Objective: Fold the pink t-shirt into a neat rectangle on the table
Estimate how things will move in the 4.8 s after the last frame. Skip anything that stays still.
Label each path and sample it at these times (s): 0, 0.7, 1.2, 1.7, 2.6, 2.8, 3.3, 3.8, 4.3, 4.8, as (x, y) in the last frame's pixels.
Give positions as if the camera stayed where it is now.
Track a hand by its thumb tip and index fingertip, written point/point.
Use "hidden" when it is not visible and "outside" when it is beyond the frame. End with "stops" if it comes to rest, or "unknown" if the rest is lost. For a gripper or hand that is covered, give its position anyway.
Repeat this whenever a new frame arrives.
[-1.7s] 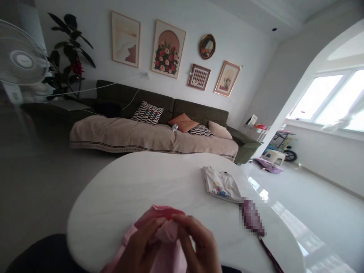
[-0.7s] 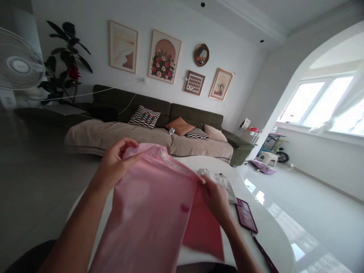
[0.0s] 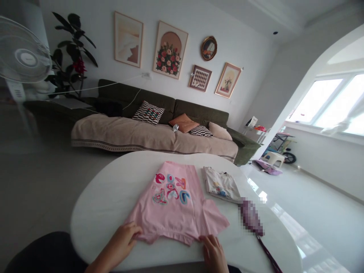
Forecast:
pink t-shirt with colorful print: (172, 201) (177, 196) (179, 144) (165, 190) (161, 203) (161, 206) (166, 209) (155, 220) (163, 203) (163, 203)
left hand: (133, 239)/(143, 236) (122, 190)/(127, 183) (142, 130)/(150, 123) (128, 219)/(135, 206) (154, 206)/(156, 196) (160, 212)/(160, 206) (152, 205)/(152, 193) (141, 223)/(144, 220) (158, 189)/(156, 180) (163, 176)/(161, 169)
right hand: (208, 245)/(199, 237) (227, 211)/(221, 199) (237, 149)/(231, 142) (203, 225)/(197, 216) (188, 189)/(190, 186) (183, 171)/(184, 167) (172, 208)/(178, 197) (173, 223)/(172, 210) (173, 197)/(177, 188) (177, 181)/(179, 174)

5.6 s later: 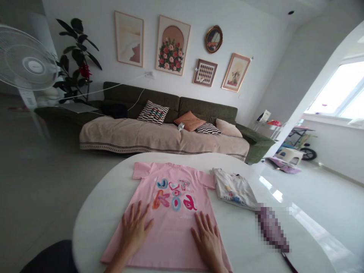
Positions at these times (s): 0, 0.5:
left hand: (150, 221)/(149, 206) (147, 242)/(150, 223)

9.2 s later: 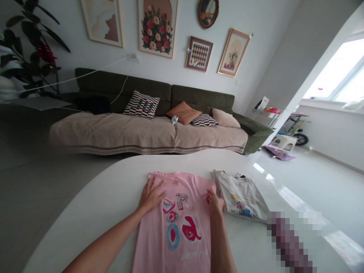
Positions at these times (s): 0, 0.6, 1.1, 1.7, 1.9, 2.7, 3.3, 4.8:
pink t-shirt with colorful print: hidden (170, 228) (168, 231) (166, 231) (166, 231) (166, 231) (166, 235) (170, 234)

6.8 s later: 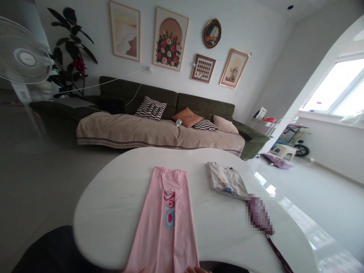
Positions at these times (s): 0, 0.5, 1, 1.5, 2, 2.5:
pink t-shirt with colorful print: (169, 207) (168, 210) (168, 212) (168, 211) (168, 211) (166, 231)

